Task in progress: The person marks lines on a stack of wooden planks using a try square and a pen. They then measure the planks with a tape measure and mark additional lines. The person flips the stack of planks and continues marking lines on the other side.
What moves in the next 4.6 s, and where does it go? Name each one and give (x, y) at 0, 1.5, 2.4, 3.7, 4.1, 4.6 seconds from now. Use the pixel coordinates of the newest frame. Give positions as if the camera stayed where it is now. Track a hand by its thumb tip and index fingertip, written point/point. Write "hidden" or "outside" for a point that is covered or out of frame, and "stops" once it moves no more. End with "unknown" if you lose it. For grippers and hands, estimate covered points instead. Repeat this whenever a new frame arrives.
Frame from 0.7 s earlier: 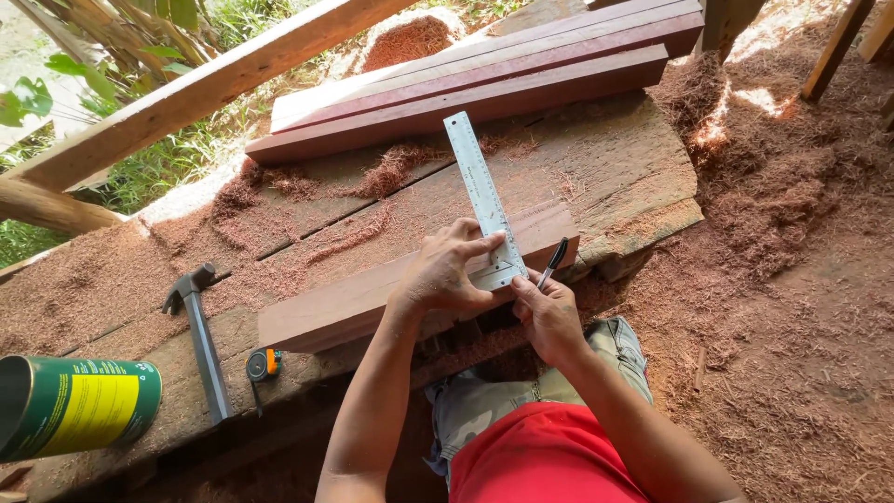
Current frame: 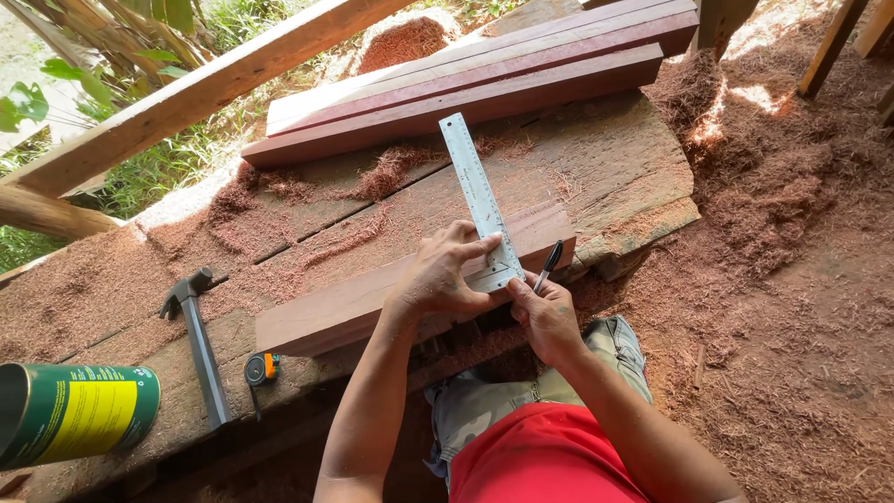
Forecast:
metal try square: (481, 204) (482, 206) (480, 206) (502, 196) (520, 191) (519, 191)
black pen: (549, 267) (546, 216) (539, 210) (578, 255) (592, 253) (590, 254)
left hand: (491, 304)/(498, 240) (487, 306)/(500, 241) (487, 305)/(499, 240) (507, 294)/(520, 230) (527, 291)/(538, 224) (528, 291)/(535, 224)
right hand: (515, 281)/(504, 275) (523, 217)/(522, 218) (517, 214)/(521, 217) (544, 268)/(534, 256) (560, 263)/(546, 250) (559, 261)/(544, 252)

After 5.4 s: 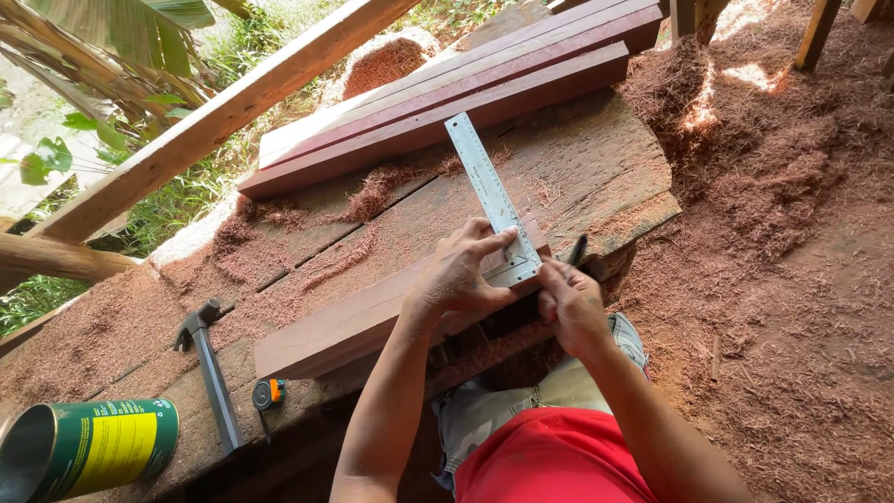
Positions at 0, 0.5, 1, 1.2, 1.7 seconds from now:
black pen: (574, 254) (587, 210) (569, 223) (595, 215) (561, 228)
right hand: (551, 264)/(536, 259) (572, 201)/(569, 202) (543, 228)/(553, 241) (556, 231)/(565, 243) (535, 230)/(535, 231)

